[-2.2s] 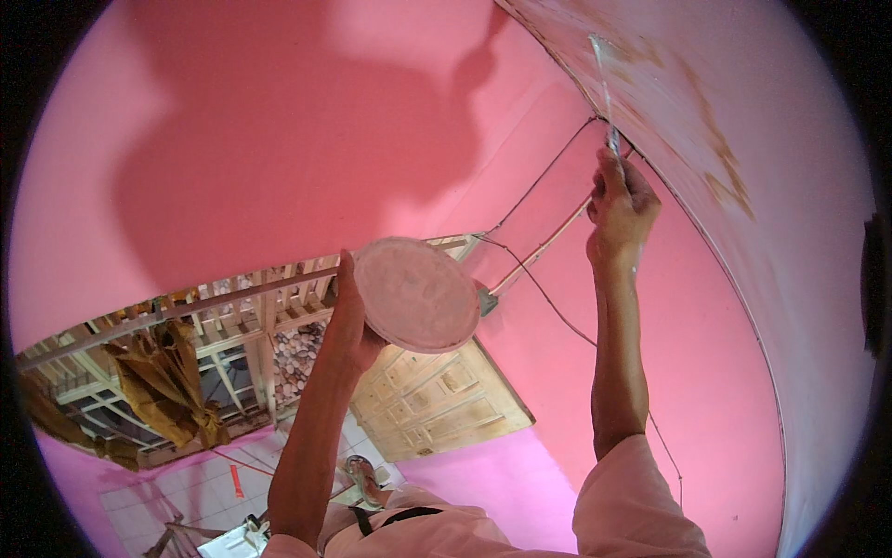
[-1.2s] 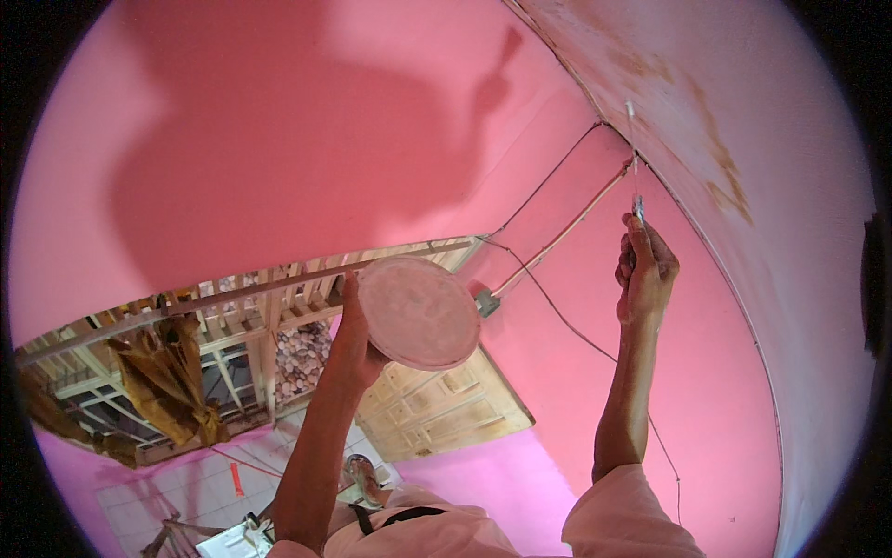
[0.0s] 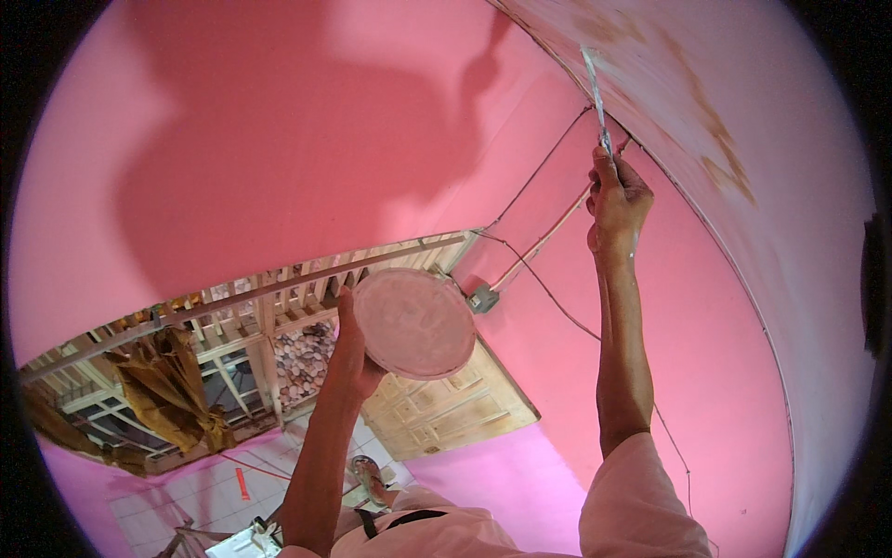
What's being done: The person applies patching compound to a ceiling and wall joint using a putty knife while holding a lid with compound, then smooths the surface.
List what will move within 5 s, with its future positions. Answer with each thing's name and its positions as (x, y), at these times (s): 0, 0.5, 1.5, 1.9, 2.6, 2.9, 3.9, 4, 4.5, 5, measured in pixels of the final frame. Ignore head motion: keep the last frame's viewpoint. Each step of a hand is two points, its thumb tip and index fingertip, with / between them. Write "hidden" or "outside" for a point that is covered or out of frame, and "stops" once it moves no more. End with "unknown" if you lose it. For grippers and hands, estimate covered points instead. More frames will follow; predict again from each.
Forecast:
round plastic lid with compound: (414, 324) (399, 324) (382, 322) (373, 321) (313, 302) (287, 253) (323, 211) stops
putty knife: (601, 116) (594, 132) (607, 146) (625, 143) (458, 358) (463, 409) (552, 202) (529, 149) (498, 6) (535, 10)
left hand: (338, 288)/(389, 287) (323, 298)/(373, 290) (308, 300)/(357, 293) (295, 305)/(346, 293) (255, 237)/(289, 262) (275, 169)/(290, 207) (340, 122)/(343, 155) (341, 122)/(345, 153) stops
right hand: (596, 150)/(588, 162) (591, 169)/(583, 180) (604, 193)/(593, 203) (612, 189)/(600, 205) (462, 394)/(466, 400) (463, 437)/(466, 443) (536, 237)/(532, 246) (537, 181)/(532, 193) (505, 35)/(511, 52) (540, 36)/(540, 55)

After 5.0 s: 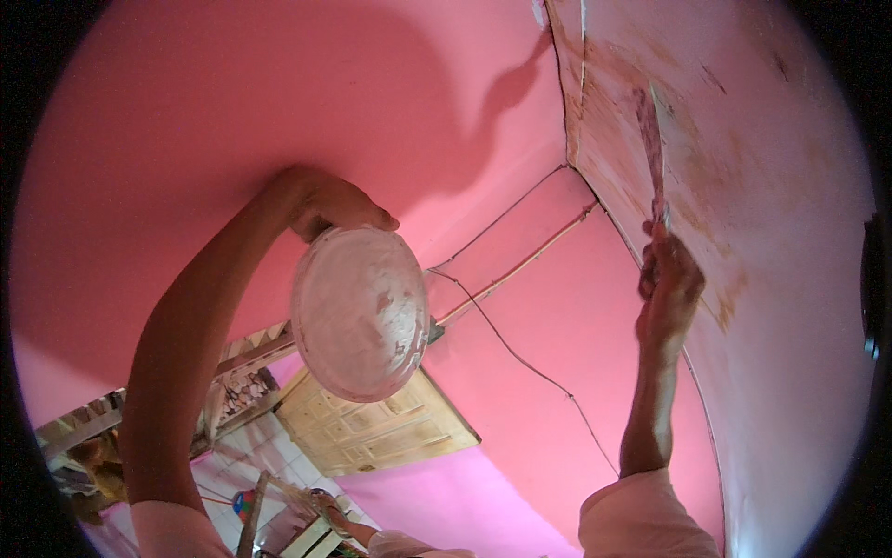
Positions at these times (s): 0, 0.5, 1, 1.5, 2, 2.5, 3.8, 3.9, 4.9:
round plastic lid with compound: (360, 312) (363, 315) (359, 305) (338, 290) (373, 349) (407, 383) (433, 378) (443, 375) (615, 262)
putty knife: (658, 188) (609, 134) (494, 349) (436, 375) (433, 394) (423, 396) (459, 393) (468, 391) (658, 264)
left hand: (402, 214)/(394, 238) (402, 215)/(396, 237) (390, 213)/(379, 231) (362, 207)/(349, 229) (339, 304)/(338, 324) (393, 361)/(370, 387) (393, 350)/(401, 366) (403, 345)/(409, 356) (598, 221)/(606, 229)
right hand: (658, 225)/(641, 228) (614, 184)/(595, 189) (508, 388)/(499, 384) (459, 405)/(460, 385) (453, 414)/(453, 396) (440, 417)/(437, 401) (464, 415)/(469, 402) (470, 410)/(475, 399) (658, 295)/(655, 292)

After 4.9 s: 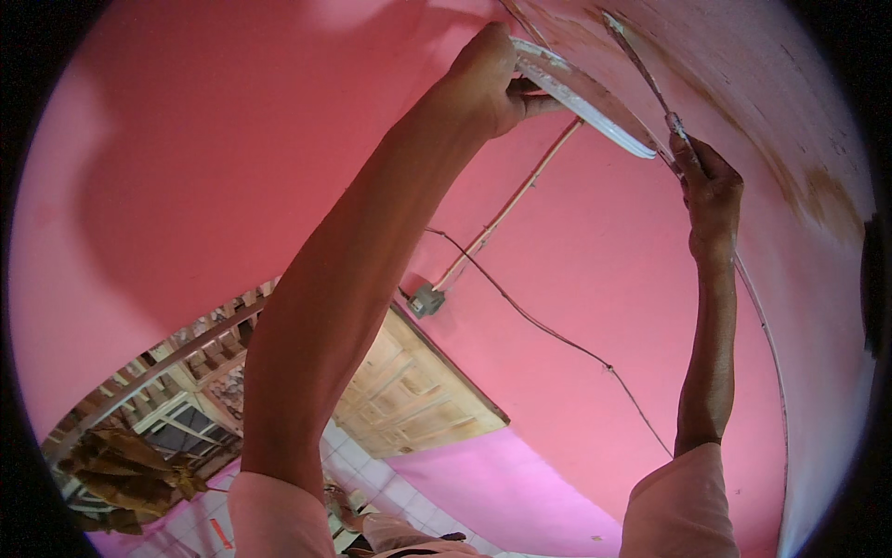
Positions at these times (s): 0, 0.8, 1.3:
round plastic lid with compound: (581, 98) (504, 160) (554, 151)
putty knife: (661, 98) (609, 75) (637, 125)
left hand: (517, 32)/(546, 51) (438, 103)/(476, 119) (486, 86)/(519, 107)
right hand: (677, 146)/(672, 149) (623, 117)/(623, 116) (652, 169)/(649, 167)

